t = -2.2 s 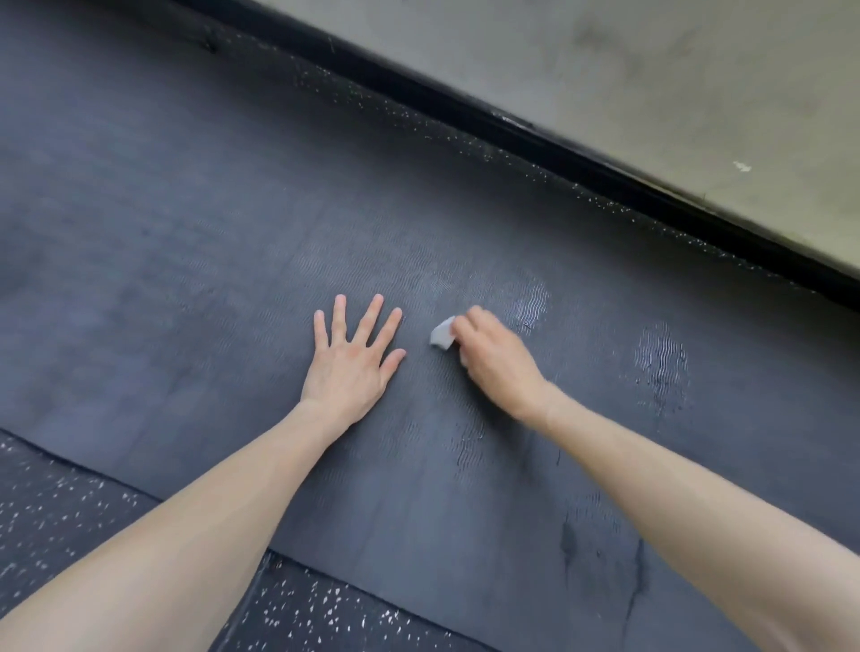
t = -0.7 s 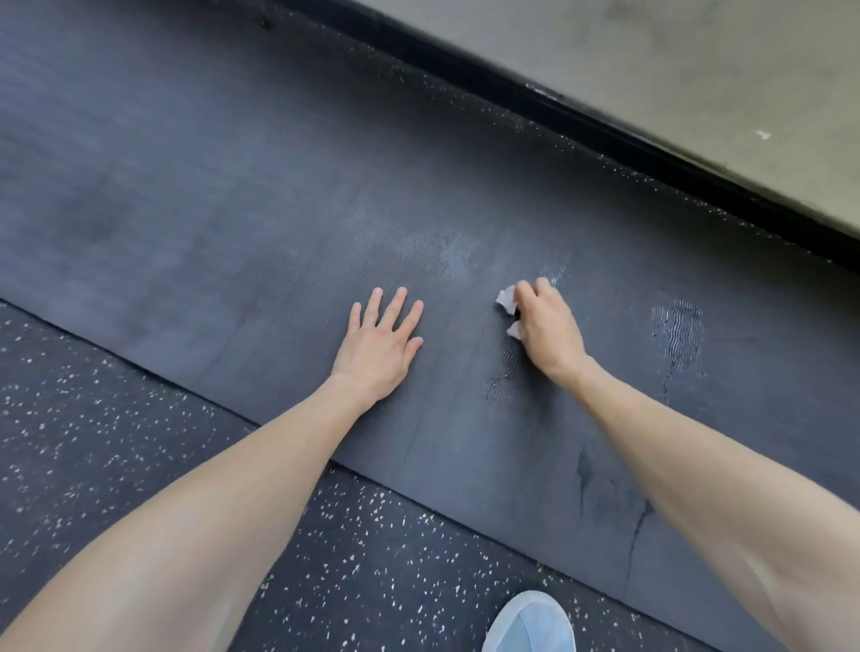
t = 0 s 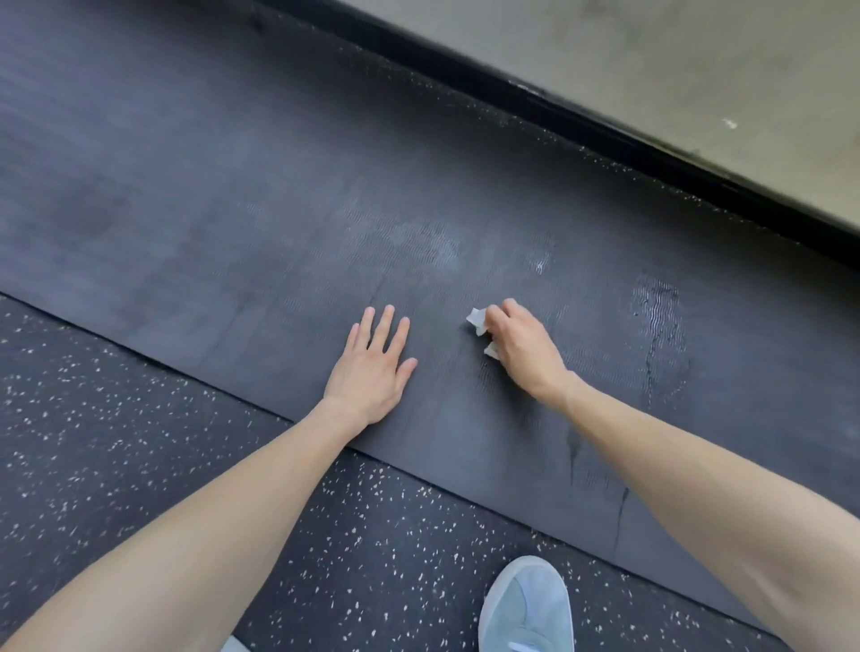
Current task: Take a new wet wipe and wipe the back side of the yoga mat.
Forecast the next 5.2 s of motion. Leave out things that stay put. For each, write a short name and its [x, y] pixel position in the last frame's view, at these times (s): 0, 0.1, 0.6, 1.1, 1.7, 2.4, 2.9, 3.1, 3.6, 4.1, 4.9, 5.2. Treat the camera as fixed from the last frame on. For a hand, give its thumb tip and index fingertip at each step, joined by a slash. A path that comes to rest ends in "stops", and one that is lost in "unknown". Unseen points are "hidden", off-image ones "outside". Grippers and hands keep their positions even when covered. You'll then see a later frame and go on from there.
white wet wipe: [480, 324] [452, 353] [508, 330] [473, 370] [500, 298] [542, 240] [518, 254] [554, 185] [546, 163] [547, 202] [598, 197] [548, 272]
left hand: [411, 354]/[400, 313] [410, 359]/[399, 317] [430, 363]/[426, 323] [435, 364]/[425, 324] [467, 317]/[463, 286] [480, 266]/[467, 272] [499, 222]/[490, 198] [510, 191]/[499, 165] [504, 198]/[494, 175] [504, 198]/[493, 176] [510, 221]/[500, 190] [512, 274]/[507, 240]
right hand: [504, 338]/[499, 332] [476, 362]/[476, 367] [520, 345]/[520, 339] [491, 376]/[485, 375] [517, 324]/[513, 309] [561, 263]/[557, 254] [536, 262]/[526, 256] [572, 206]/[563, 189] [565, 173]/[548, 157] [563, 207]/[552, 198] [616, 209]/[611, 203] [567, 277]/[558, 275]

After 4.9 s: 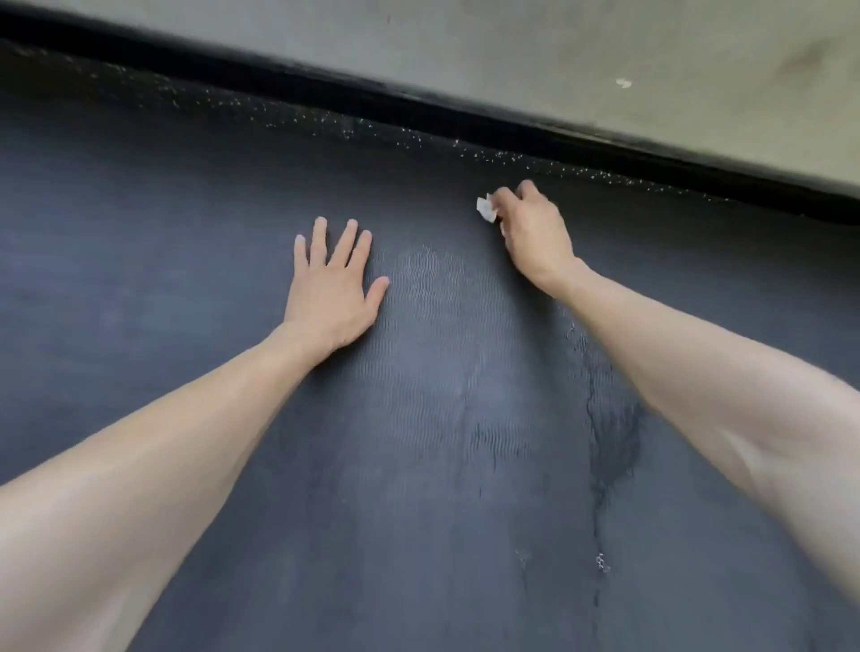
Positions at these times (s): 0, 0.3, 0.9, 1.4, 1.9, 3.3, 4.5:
white wet wipe: [486, 208] [445, 331] [461, 325] [503, 319] [434, 461] [472, 528] [503, 576]
left hand: [382, 274]/[361, 230] [400, 346]/[386, 299] [404, 372]/[390, 322] [392, 429]/[386, 372] [394, 432]/[384, 374] [439, 457]/[426, 399] [461, 450]/[445, 393]
right hand: [512, 220]/[504, 212] [469, 333]/[458, 332] [484, 334]/[481, 333] [536, 323]/[526, 319] [467, 454]/[468, 464] [500, 529]/[501, 538] [539, 572]/[535, 580]

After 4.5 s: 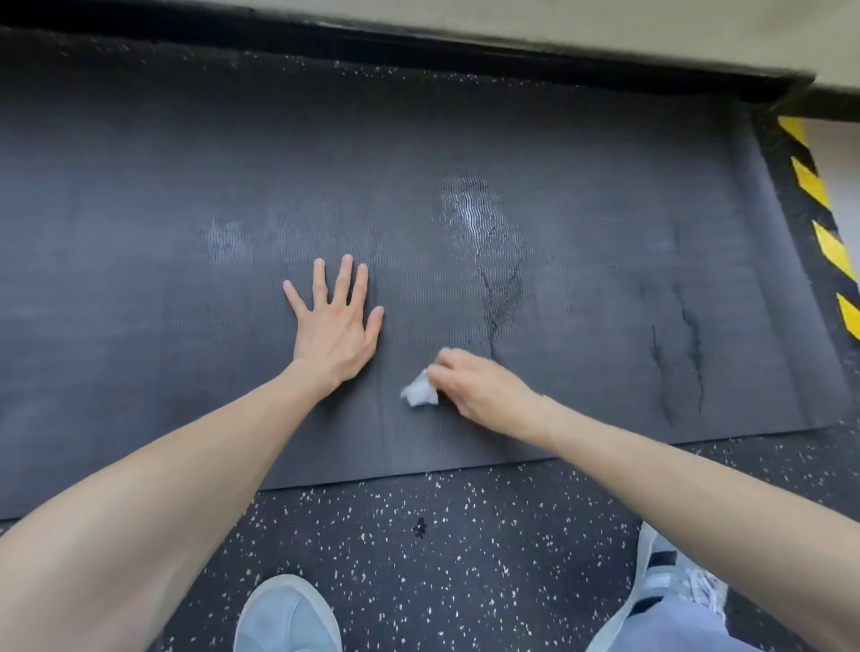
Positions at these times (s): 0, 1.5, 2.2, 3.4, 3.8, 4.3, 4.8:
white wet wipe: [421, 391] [411, 219] [398, 173] [426, 133] [441, 112] [440, 142] [447, 203]
left hand: [375, 309]/[357, 269] [389, 232]/[382, 218] [380, 152]/[375, 135] [400, 140]/[388, 118] [399, 142]/[389, 116] [400, 138]/[390, 111] [402, 152]/[387, 123]
right hand: [450, 385]/[444, 387] [432, 218]/[435, 225] [417, 171]/[416, 177] [443, 132]/[443, 135] [461, 110]/[461, 114] [455, 141]/[448, 148] [468, 214]/[464, 216]

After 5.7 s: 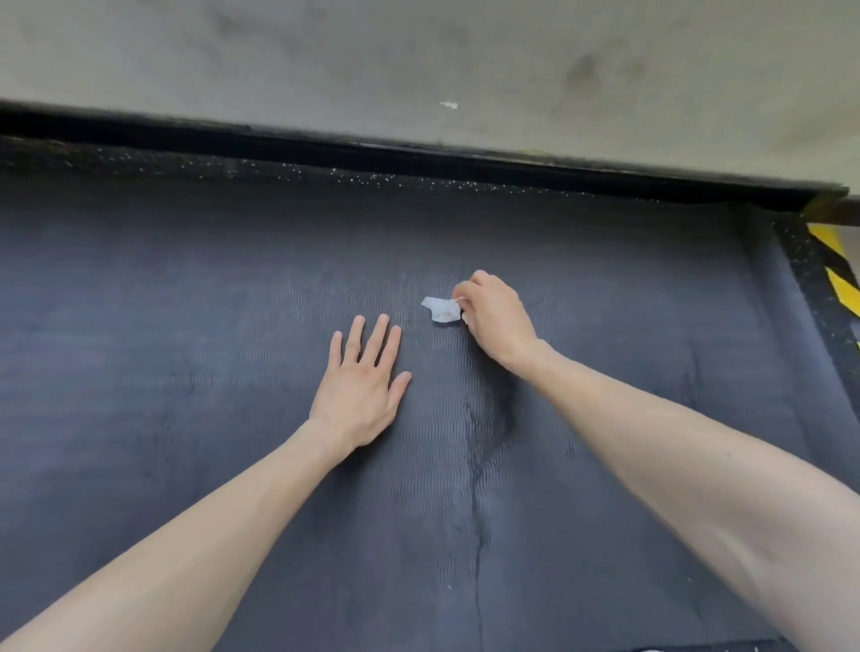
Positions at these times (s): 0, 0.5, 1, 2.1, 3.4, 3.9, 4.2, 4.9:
white wet wipe: [443, 309] [436, 489] [437, 554] [464, 427] [429, 350] [422, 344] [417, 344] [397, 339]
left hand: [405, 370]/[390, 326] [411, 420]/[399, 372] [425, 472]/[403, 413] [453, 407]/[478, 423] [397, 337]/[411, 355] [404, 323]/[399, 343] [362, 299]/[379, 319] [309, 276]/[328, 313]
right hand: [468, 299]/[461, 303] [458, 488]/[451, 489] [463, 554]/[458, 549] [473, 418]/[465, 420] [475, 355]/[459, 359] [436, 354]/[421, 347] [468, 358]/[437, 333] [463, 334]/[427, 315]

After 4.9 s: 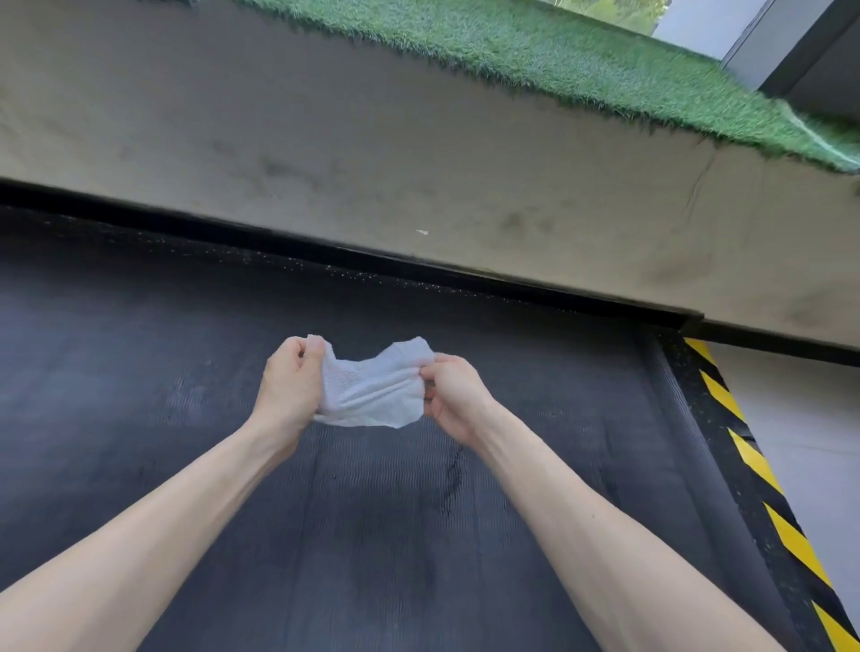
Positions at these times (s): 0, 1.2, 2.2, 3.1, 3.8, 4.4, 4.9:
white wet wipe: [374, 386] [364, 382] [451, 411] [435, 303] [438, 302] [414, 336] [445, 303]
left hand: [316, 334]/[325, 362] [343, 347]/[322, 349] [423, 380]/[415, 385] [402, 328]/[391, 305] stops
right hand: [423, 387]/[397, 372] [403, 360]/[400, 340] [437, 389]/[448, 397] [447, 304]/[446, 304] [451, 308]/[447, 303] [425, 350]/[417, 347] [456, 308]/[452, 306]

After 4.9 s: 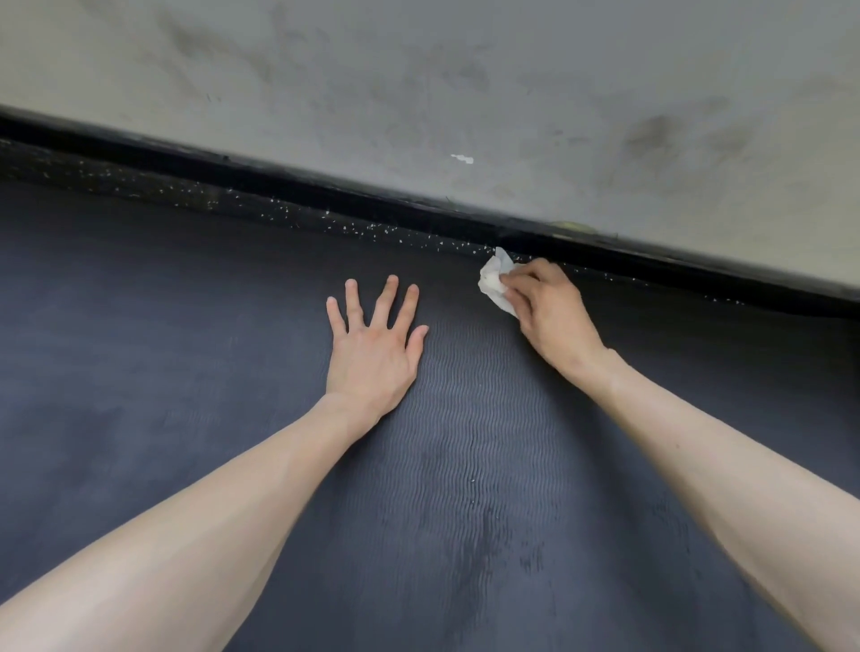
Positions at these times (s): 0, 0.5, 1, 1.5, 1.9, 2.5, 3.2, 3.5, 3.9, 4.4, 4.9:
white wet wipe: [499, 281] [489, 279] [439, 365] [401, 477] [449, 379] [487, 366] [476, 392] [415, 513] [422, 518] [476, 449] [445, 549]
left hand: [420, 326]/[406, 284] [420, 327]/[405, 283] [410, 348]/[393, 300] [401, 381]/[390, 331] [400, 412]/[387, 358] [400, 410]/[387, 356] [398, 427]/[378, 372] [396, 429]/[378, 374] [388, 529]/[377, 465] [374, 556]/[366, 487] [377, 602]/[365, 531]
right hand: [516, 292]/[509, 287] [519, 286]/[503, 282] [470, 367]/[464, 369] [427, 481]/[424, 485] [479, 384]/[470, 386] [517, 374]/[508, 375] [509, 403]/[499, 401] [445, 505]/[444, 512] [466, 520]/[459, 530] [508, 448]/[506, 455] [481, 544]/[480, 557]

